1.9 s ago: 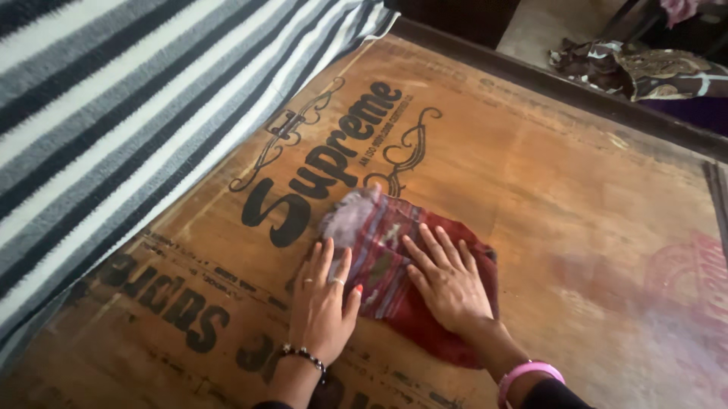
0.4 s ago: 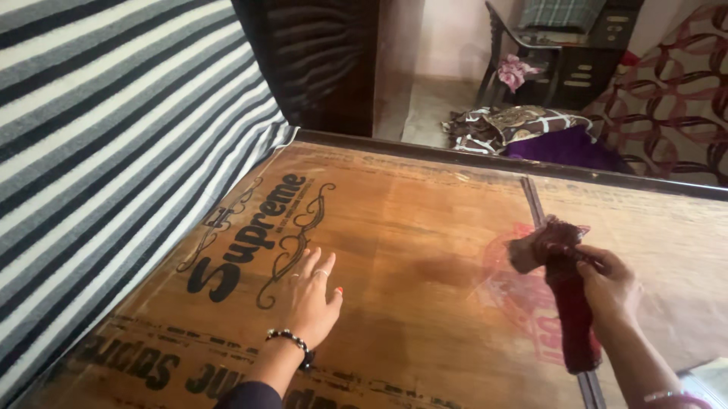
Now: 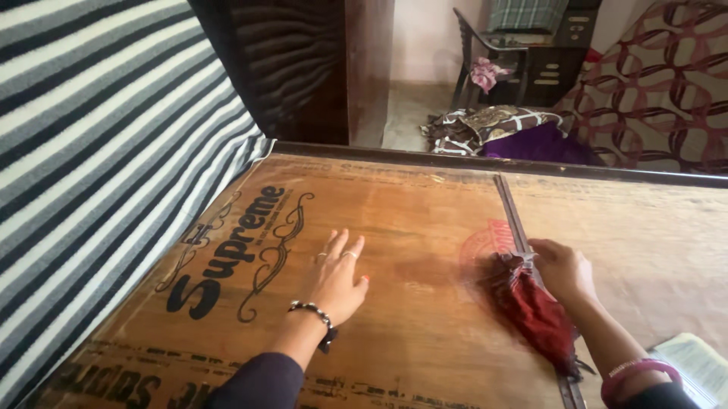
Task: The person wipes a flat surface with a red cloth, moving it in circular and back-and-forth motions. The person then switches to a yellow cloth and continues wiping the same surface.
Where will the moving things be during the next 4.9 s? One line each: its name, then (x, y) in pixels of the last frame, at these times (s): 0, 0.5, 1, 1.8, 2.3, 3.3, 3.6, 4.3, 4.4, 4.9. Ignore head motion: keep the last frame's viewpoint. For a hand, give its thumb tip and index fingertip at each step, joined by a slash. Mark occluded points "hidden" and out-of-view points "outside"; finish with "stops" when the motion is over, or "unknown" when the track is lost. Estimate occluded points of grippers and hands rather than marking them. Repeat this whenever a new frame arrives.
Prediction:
left hand: (364, 279)/(358, 237) (395, 249)/(393, 199) (415, 193)/(424, 115) outside outside (703, 255)/(689, 238) (719, 253)/(704, 234) outside outside outside
right hand: (539, 257)/(534, 241) (513, 218)/(504, 195) (578, 188)/(553, 145) outside outside outside outside outside outside outside

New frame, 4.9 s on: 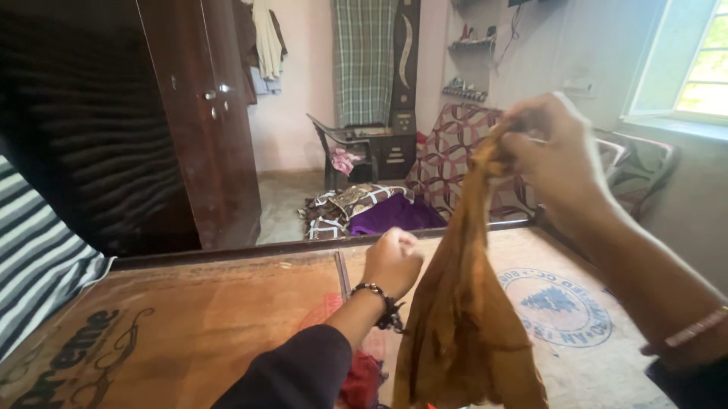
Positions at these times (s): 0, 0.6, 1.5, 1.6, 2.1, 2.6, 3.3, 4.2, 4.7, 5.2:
mustard yellow cloth: (469, 312) (434, 299) (184, 337) (168, 344) (161, 375) outside outside (161, 371) (161, 385) (130, 401)
left hand: (420, 252)/(411, 242) (376, 297)/(372, 301) (14, 354)/(38, 340) (19, 343)/(45, 332) outside/(43, 397) outside outside (124, 360)/(116, 356) (139, 374)/(140, 380) (138, 359)/(153, 376)
right hand: (509, 137)/(510, 123) (505, 94)/(502, 79) (298, 204)/(300, 200) (280, 229)/(279, 222) (270, 264)/(263, 265) (228, 366)/(223, 360) outside (190, 340)/(170, 351) (181, 375)/(181, 364) outside/(135, 348)

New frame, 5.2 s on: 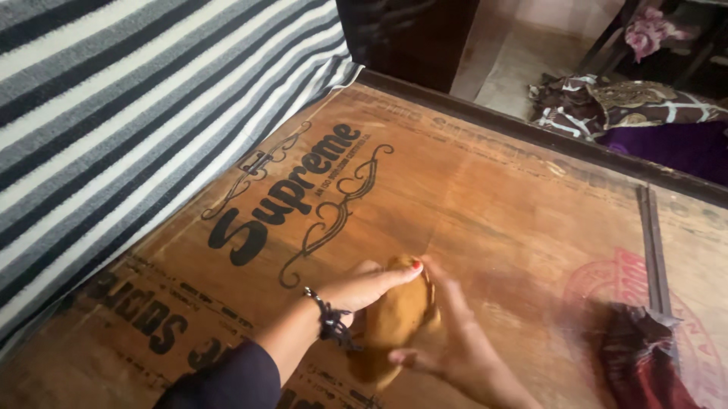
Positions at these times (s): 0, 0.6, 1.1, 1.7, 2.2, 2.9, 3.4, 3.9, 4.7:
mustard yellow cloth: (396, 320) (490, 240) (457, 240) (454, 235) (462, 241) (421, 206) (334, 208) (330, 134) (336, 169)
left hand: (415, 269)/(415, 292) (360, 236)/(362, 245) (355, 239)/(344, 209) (349, 253)/(346, 216) (365, 257)/(346, 219) (359, 258)/(341, 215) (284, 184)/(270, 169) (301, 185)/(268, 170) (301, 194)/(281, 181)
right hand: (395, 353)/(426, 262) (502, 243)/(513, 220) (431, 252)/(436, 218) (435, 251)/(440, 218) (438, 260)/(442, 224) (399, 215)/(401, 185) (316, 231)/(306, 215) (300, 138)/(302, 117) (319, 193)/(308, 168)

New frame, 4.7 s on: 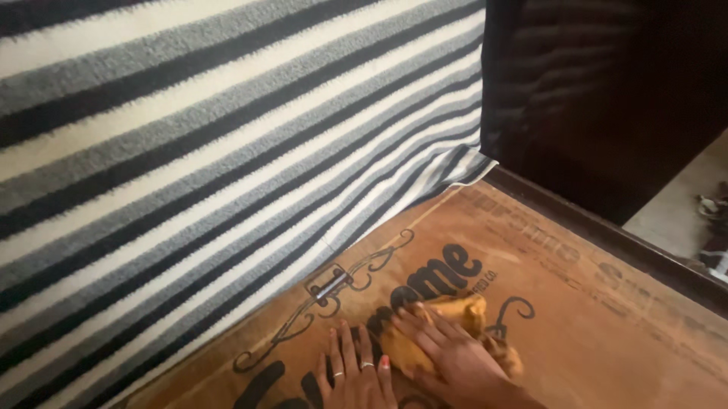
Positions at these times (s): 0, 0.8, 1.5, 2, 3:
mustard yellow cloth: (446, 339) (450, 221) (528, 259) (412, 337) (553, 344)
right hand: (411, 372)/(403, 322) (415, 214)/(431, 194) (493, 245)/(509, 225) (377, 356)/(366, 308) (511, 333)/(529, 296)

